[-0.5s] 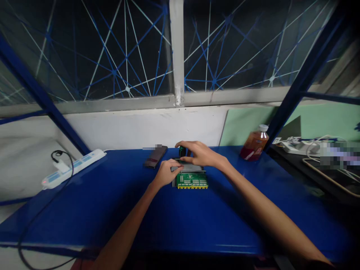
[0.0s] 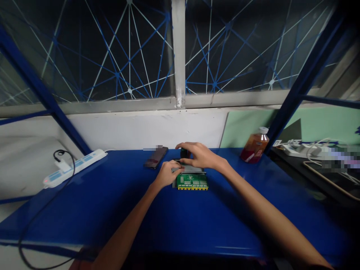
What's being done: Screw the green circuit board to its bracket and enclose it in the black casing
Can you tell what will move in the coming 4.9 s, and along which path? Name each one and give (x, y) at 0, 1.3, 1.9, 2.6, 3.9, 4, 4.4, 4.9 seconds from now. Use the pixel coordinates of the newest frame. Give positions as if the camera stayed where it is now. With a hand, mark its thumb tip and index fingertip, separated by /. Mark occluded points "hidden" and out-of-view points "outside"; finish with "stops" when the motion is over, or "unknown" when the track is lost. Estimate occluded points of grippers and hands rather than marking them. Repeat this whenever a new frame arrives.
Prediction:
green circuit board with yellow ports on black bracket: (192, 181) (192, 181) (192, 181) (192, 181) (192, 182) (192, 181) (190, 177) (188, 172)
green and black screwdriver: (183, 154) (180, 158) (181, 157) (181, 157) (217, 161) stops
left hand: (184, 169)/(186, 170) (184, 170)/(184, 170) (185, 170)/(186, 172) (185, 170)/(187, 172) (186, 193)/(185, 175) (186, 192)/(185, 176) (183, 181)/(183, 175) (181, 173)/(174, 181)
right hand: (183, 160)/(177, 149) (179, 163)/(174, 154) (177, 160)/(177, 152) (180, 161)/(178, 152) (213, 163)/(216, 157) (213, 162)/(217, 157) (214, 162)/(219, 157) (203, 169)/(204, 165)

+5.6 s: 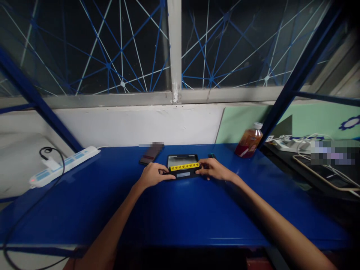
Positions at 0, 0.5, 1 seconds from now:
green circuit board with yellow ports on black bracket: (184, 171) (184, 169) (186, 164)
left hand: (172, 176)/(168, 175) (170, 173)/(165, 178) (172, 166)/(170, 173)
right hand: (197, 173)/(200, 172) (197, 169)/(204, 174) (199, 157)/(203, 166)

